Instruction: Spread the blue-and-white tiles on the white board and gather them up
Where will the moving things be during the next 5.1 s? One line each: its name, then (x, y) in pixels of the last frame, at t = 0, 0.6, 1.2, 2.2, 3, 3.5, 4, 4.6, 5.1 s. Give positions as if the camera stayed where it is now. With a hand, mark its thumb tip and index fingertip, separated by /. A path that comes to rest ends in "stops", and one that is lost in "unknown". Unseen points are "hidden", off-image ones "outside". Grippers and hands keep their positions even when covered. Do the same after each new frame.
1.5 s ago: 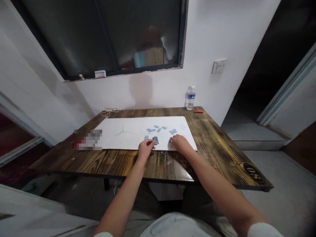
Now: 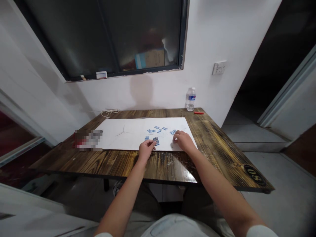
blue-and-white tile: (174, 140) (164, 143) (162, 143) hidden hidden hidden hidden hidden hidden
left hand: (157, 142)/(155, 143) (159, 143)/(157, 145) (162, 146)/(160, 148) (161, 145)/(160, 145) (159, 144)/(157, 143) stops
right hand: (176, 141)/(174, 141) (163, 142)/(166, 142) (162, 144)/(163, 143) (163, 141)/(165, 142) (185, 139)/(181, 136) (184, 139)/(182, 138) (183, 140)/(181, 138) (182, 138)/(181, 139) (182, 136)/(180, 132)

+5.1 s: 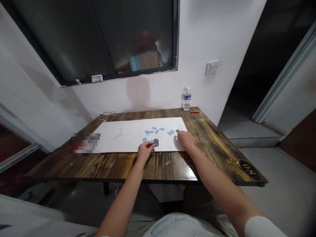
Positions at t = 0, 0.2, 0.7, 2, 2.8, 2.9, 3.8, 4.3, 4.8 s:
stack of blue-and-white tiles: (156, 142) (156, 142) (155, 142) (158, 143) (147, 138) (148, 138) (150, 139) (154, 142) (155, 143)
blue-and-white tile: hidden hidden (169, 135) (159, 142) hidden hidden hidden hidden hidden
blue-and-white tile: (152, 141) (152, 141) (152, 141) (152, 141) (152, 146) (152, 147) (157, 148) (157, 139) (155, 141)
left hand: (157, 144)/(155, 144) (156, 144)/(155, 144) (156, 144)/(154, 144) (157, 145)/(156, 145) (147, 140)/(146, 140) (148, 140)/(147, 140) (151, 141)/(150, 141) (155, 143)/(154, 145) (155, 144)/(154, 144)
right hand: (179, 136)/(177, 132) (180, 135)/(178, 133) (170, 137)/(166, 136) (159, 145)/(160, 142) (153, 151)/(152, 149) (154, 152)/(153, 150) (158, 145)/(158, 146) stops

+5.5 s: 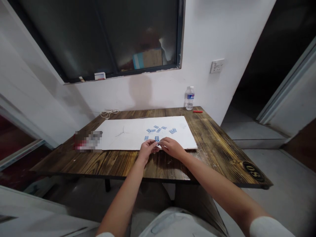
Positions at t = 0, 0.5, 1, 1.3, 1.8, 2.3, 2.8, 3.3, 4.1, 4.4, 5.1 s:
stack of blue-and-white tiles: (157, 140) (156, 139) (156, 150) (143, 146) (141, 147) (141, 147) (142, 147) stops
blue-and-white tile: (146, 138) (146, 138) (146, 138) (146, 138) (146, 138) (146, 138) (145, 142) (147, 148) (144, 147) (144, 147) hidden
left hand: (158, 142)/(156, 142) (156, 141)/(154, 142) (156, 151)/(154, 152) (144, 148)/(142, 148) (142, 149)/(140, 149) (142, 149)/(140, 149) (143, 149)/(140, 149) (143, 149)/(140, 149) (143, 151)/(142, 153) stops
right hand: (161, 145)/(158, 145) (161, 145)/(158, 139) (161, 147)/(161, 148) (160, 147)/(161, 148) (159, 148)/(160, 147) (150, 142)/(149, 138) (146, 143)/(147, 141) (150, 145)/(150, 146) (147, 152)/(146, 152) (147, 152)/(145, 151) (155, 145)/(151, 140)

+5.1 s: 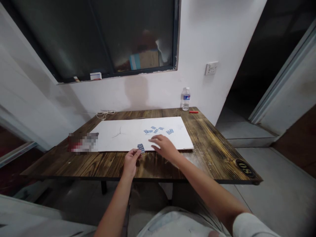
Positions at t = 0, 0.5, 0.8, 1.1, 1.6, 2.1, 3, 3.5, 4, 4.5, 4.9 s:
blue-and-white tile: hidden (179, 127) (182, 130) (183, 133) (184, 134) (184, 133) (184, 131) (148, 151) (143, 151) hidden hidden
right hand: (152, 145)/(148, 141) (181, 129)/(176, 128) (184, 131)/(179, 130) (186, 135)/(181, 134) (186, 135)/(182, 134) (189, 134)/(182, 132) (184, 131)/(185, 129) (147, 149)/(150, 148) (142, 149)/(146, 151) (151, 145)/(152, 143) (182, 134)/(180, 130)

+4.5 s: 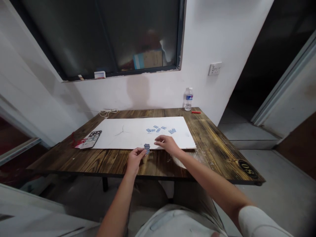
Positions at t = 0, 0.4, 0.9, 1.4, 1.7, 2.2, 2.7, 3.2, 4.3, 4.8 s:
blue-and-white tile: hidden hidden (185, 136) (186, 136) (185, 134) (155, 142) (146, 147) (148, 147) hidden hidden
right hand: (154, 143)/(155, 141) (184, 133)/(183, 130) (187, 137)/(185, 137) (187, 137)/(185, 138) (186, 134)/(184, 136) (154, 141)/(152, 143) (147, 148)/(148, 148) (146, 150)/(149, 151) (173, 134)/(169, 132) (171, 133)/(171, 134)

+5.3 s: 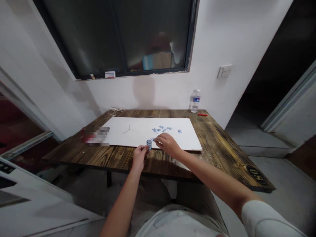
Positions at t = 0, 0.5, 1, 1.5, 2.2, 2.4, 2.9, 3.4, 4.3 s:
blue-and-white tile: (156, 140) (151, 144) (150, 145) hidden hidden hidden hidden hidden hidden
blue-and-white tile: (179, 132) (179, 132) (179, 132) (179, 132) (179, 132) (178, 132) (171, 134) (160, 137) (151, 144)
right hand: (155, 141)/(153, 142) (153, 147)/(150, 147) (152, 149)/(149, 147) (156, 142)/(153, 139) (182, 133)/(177, 129) (181, 134)/(178, 132) (181, 132)/(180, 132) (159, 137)/(157, 138) (151, 150)/(149, 149)

